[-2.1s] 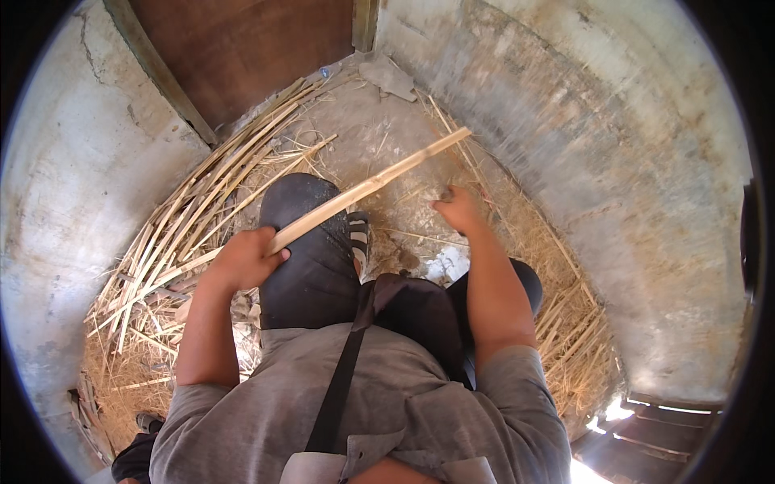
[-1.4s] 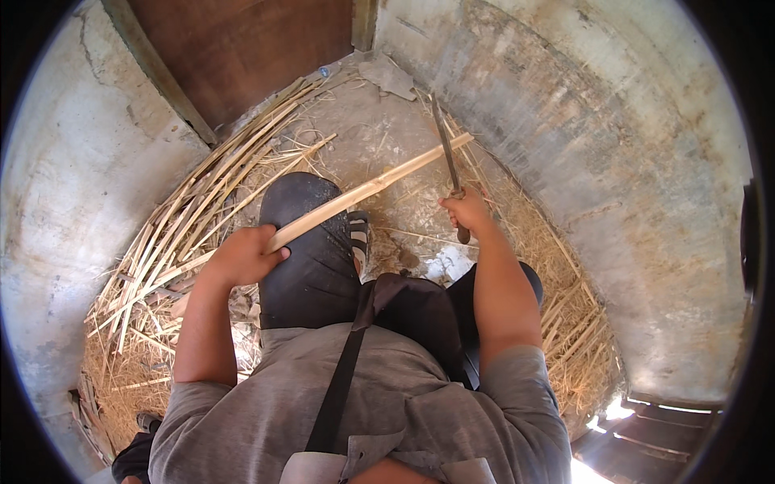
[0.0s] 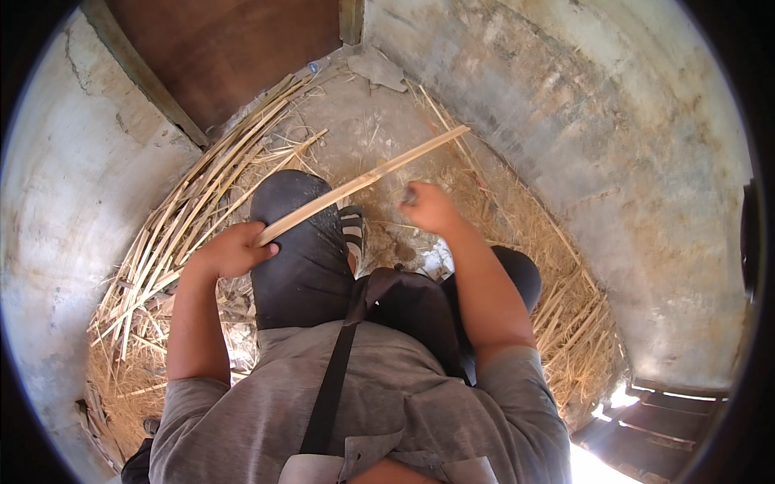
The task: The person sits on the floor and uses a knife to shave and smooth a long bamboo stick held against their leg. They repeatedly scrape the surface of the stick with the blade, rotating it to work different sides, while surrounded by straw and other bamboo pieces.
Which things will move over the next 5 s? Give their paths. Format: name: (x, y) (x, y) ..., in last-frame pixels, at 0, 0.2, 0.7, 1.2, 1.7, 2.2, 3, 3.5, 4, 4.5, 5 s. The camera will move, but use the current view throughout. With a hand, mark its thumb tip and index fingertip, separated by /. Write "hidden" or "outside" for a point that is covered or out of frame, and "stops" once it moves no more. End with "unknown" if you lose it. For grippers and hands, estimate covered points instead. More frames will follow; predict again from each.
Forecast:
long flat bamboo strip: (334, 196) (326, 198) (319, 202) (324, 202) (331, 197) stops
long-bladed knife: (378, 178) (347, 191) (331, 195) (339, 193) (363, 186) (379, 177) (373, 180) (333, 203) (344, 195) (382, 174) (413, 164)
right hand: (401, 205)/(411, 189) (388, 211)/(395, 196) (385, 214)/(389, 200) (385, 213)/(393, 196) (389, 208)/(398, 195) (396, 208)/(405, 193) (393, 209)/(402, 191) (382, 222)/(391, 200) (385, 218)/(390, 203) (404, 206)/(413, 189) (413, 199)/(422, 185)

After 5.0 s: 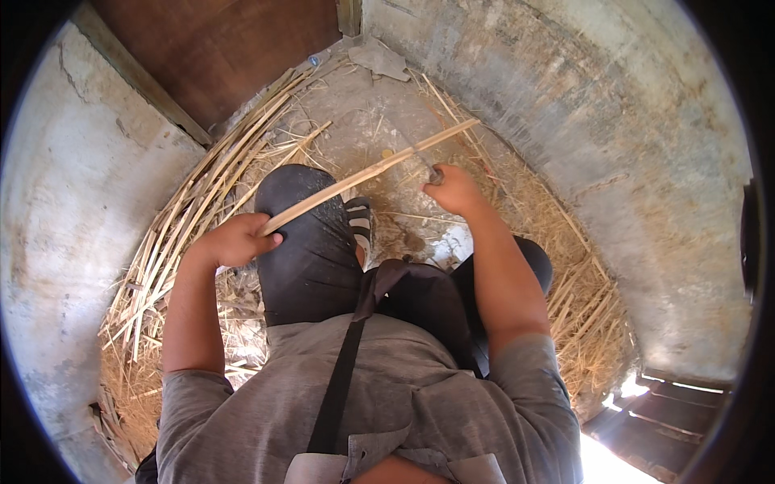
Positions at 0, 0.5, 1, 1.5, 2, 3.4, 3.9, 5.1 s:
long-bladed knife: (418, 152) (432, 144) (423, 147) (378, 163) (341, 193) (411, 151) (377, 166) (367, 180)
right hand: (419, 189)/(428, 174) (430, 182)/(441, 169) (421, 185)/(431, 173) (401, 198)/(405, 184) (391, 211)/(397, 190) (419, 194)/(429, 181) (402, 209)/(408, 193) (398, 212)/(404, 190)

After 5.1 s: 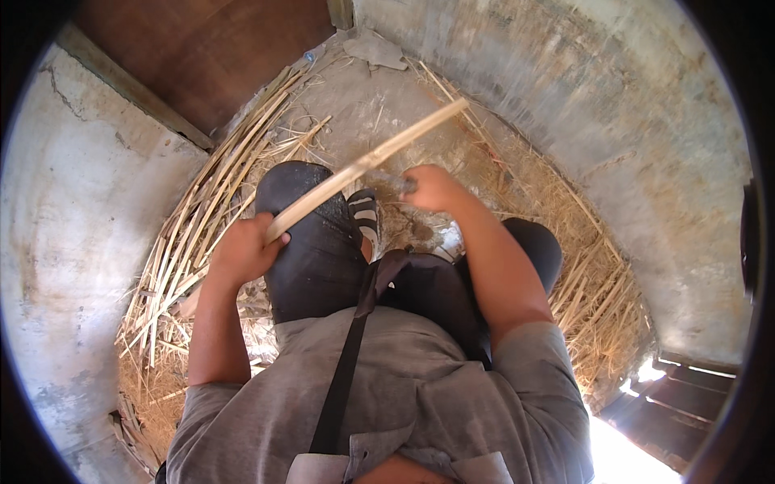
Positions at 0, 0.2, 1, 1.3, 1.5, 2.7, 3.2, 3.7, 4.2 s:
long-bladed knife: (369, 172) (408, 138) (358, 159) (353, 163) (351, 165) (364, 171) (343, 175) (357, 168) (343, 178)
left hand: (284, 239)/(265, 236) (285, 239)/(266, 235) (286, 245)/(263, 242) (284, 248)/(264, 242) (284, 250)/(264, 242) (282, 260)/(264, 259) stops
right hand: (402, 202)/(407, 179) (423, 182)/(431, 168) (401, 194)/(409, 179) (396, 194)/(409, 182) (394, 196)/(406, 182) (393, 200)/(399, 180) (395, 204)/(400, 184) (403, 197)/(405, 177) (397, 202)/(397, 183)

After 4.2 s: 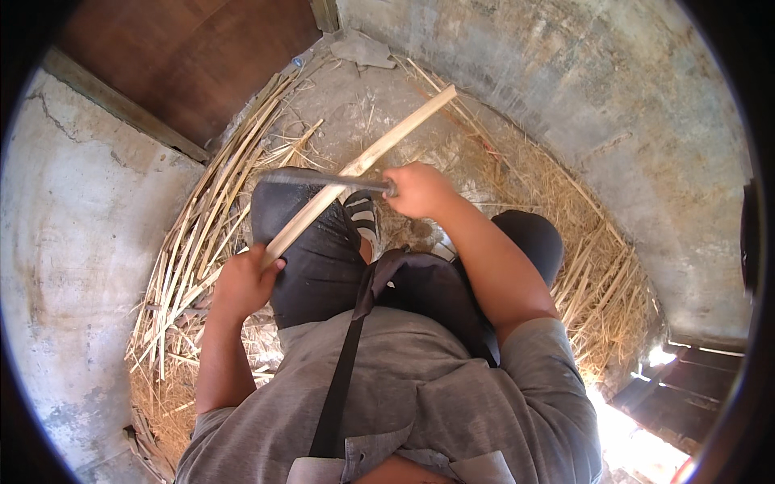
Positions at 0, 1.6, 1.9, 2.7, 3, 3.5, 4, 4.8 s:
long-bladed knife: (337, 180) (389, 141) (334, 183) (381, 155) (415, 128) (382, 143) (364, 149) (425, 122)
right hand: (392, 201)/(392, 182) (404, 176)/(410, 164) (387, 204)/(390, 185) (400, 186)/(407, 168) (417, 166)/(429, 159) (406, 181)/(413, 165) (402, 188)/(404, 172) (425, 154)/(434, 146)

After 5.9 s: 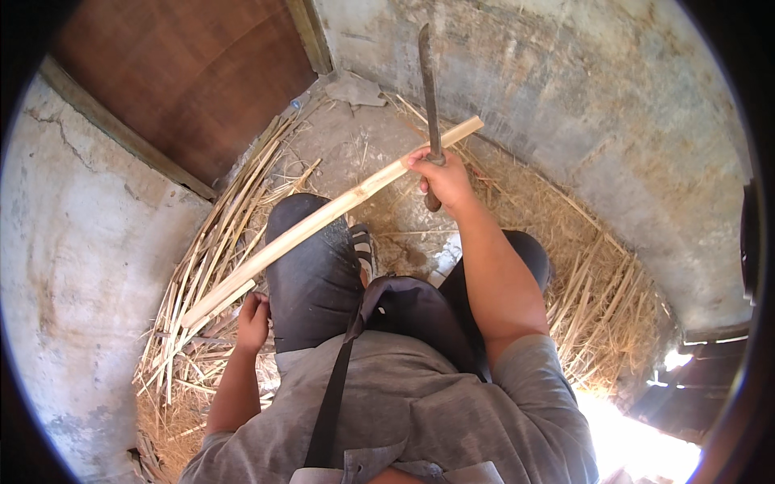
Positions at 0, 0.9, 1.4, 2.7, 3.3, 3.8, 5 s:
long flat bamboo strip: (335, 209) (355, 208) (351, 206) (354, 185) (396, 126) (390, 166) (364, 206)
long-bladed knife: (431, 115) (454, 115) (447, 117) (451, 132) (435, 122) (388, 158) (403, 183)
left hand: (265, 301)/(268, 304) (299, 258)/(308, 255) (296, 254)/(304, 250) (269, 268)/(249, 275) (310, 161)/(287, 167) (290, 227)/(271, 233) (289, 274)/(268, 278)
right hand: (409, 161)/(413, 161) (430, 158)/(433, 157) (426, 158)/(430, 158) (433, 157)/(446, 145) (444, 159)/(459, 158) (424, 192)/(440, 186) (424, 210)/(431, 198)

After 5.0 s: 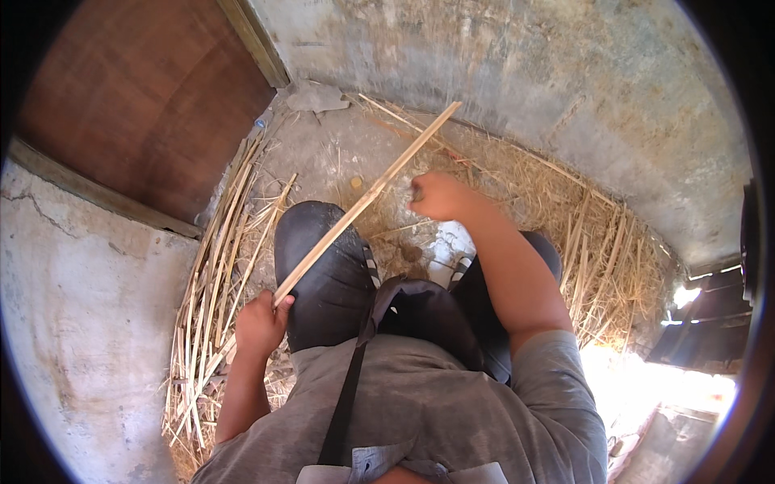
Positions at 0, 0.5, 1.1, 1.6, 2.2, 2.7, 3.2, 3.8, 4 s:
long-bladed knife: (385, 184) (353, 202) (361, 205) (388, 193) (396, 156) (402, 163) (398, 173) (349, 215) (418, 145)
right hand: (411, 207)/(416, 193) (405, 222)/(420, 206) (410, 212)/(417, 201) (415, 212)/(418, 193) (427, 196)/(432, 185) (431, 195)/(432, 185) (425, 198)/(423, 183) (413, 225)/(412, 213) (442, 190)/(443, 181)

